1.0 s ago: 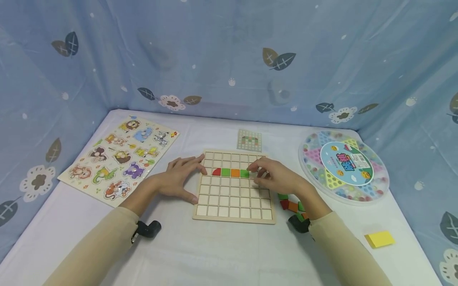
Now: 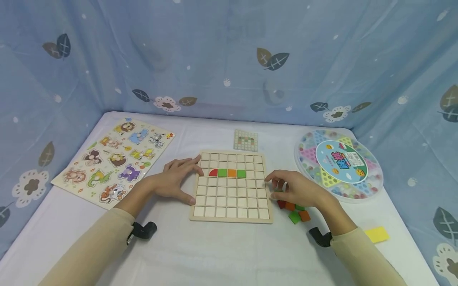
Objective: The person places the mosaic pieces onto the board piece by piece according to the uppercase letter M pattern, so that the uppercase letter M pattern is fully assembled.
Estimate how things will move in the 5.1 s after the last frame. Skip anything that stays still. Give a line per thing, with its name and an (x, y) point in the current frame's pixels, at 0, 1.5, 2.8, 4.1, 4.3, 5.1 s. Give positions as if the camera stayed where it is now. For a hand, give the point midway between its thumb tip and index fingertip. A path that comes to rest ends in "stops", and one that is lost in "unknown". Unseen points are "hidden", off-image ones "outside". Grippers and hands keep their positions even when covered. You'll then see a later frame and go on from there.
red quarter-circle mosaic piece: (281, 204) (282, 195) (276, 173) (251, 172) stops
right hand: (270, 191) (282, 194) (279, 176) (250, 173) stops

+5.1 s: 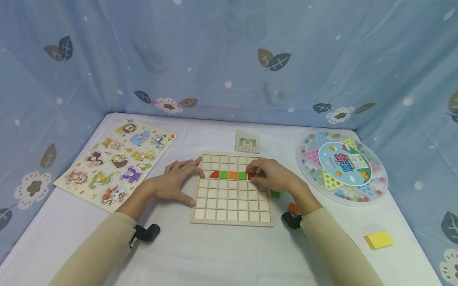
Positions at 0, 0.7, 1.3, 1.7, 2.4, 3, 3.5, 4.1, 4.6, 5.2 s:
green square mosaic piece: (276, 193) (276, 193) (276, 193) (276, 191) (276, 193) (274, 186) (269, 181) (254, 177) (242, 175) (232, 175)
right hand: (250, 177) (258, 177) (271, 185) (272, 190) (272, 192) (274, 186) (270, 183) (254, 178) (244, 175) (233, 177)

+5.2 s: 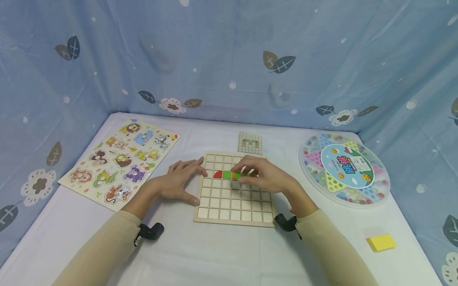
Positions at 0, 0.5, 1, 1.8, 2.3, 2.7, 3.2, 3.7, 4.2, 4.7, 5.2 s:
green square mosaic piece: (236, 176) (227, 175) (221, 176) (218, 180) stops
right hand: (236, 178) (227, 177) (218, 179) (215, 181) (214, 182) (215, 183) (216, 185) (232, 182) (253, 186) (268, 191) (280, 198)

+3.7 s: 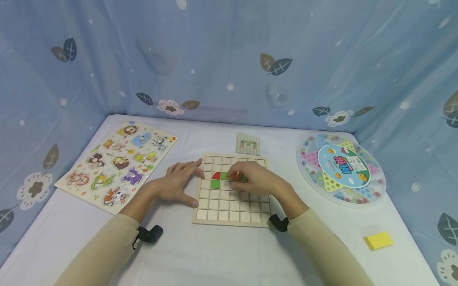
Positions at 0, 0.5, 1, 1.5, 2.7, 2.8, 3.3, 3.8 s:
orange square mosaic piece: (295, 209) (295, 209) (295, 209) (295, 209) (295, 209) (295, 207) (290, 198) (280, 186)
right hand: (230, 183) (252, 186) (267, 191) (278, 198) (295, 210) (294, 209) (289, 199) (283, 187)

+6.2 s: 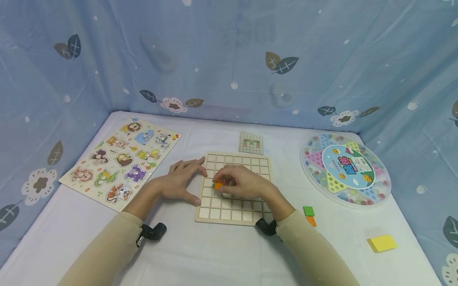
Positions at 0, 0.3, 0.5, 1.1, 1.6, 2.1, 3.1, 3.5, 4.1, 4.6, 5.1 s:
right hand: (216, 188) (215, 190) (214, 191) (215, 192) (218, 190) (231, 190) (270, 195) (283, 199) (300, 205) (306, 204) (314, 207)

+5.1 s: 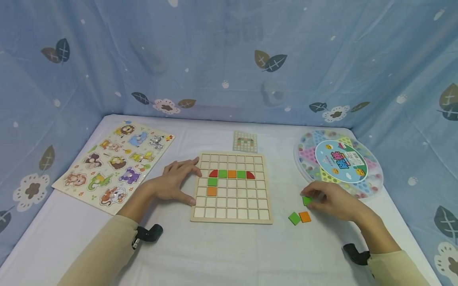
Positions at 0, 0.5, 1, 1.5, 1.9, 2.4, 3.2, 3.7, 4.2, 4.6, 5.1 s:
green square mosaic piece: (306, 200) (308, 203) (308, 202) (305, 195) (296, 188) (281, 181) (260, 175) (246, 172) (237, 175) (235, 178) (233, 181)
right hand: (308, 203) (309, 203) (310, 205) (306, 194) (300, 188) (285, 182) (263, 177) (249, 174) (238, 176) (235, 179) (232, 182)

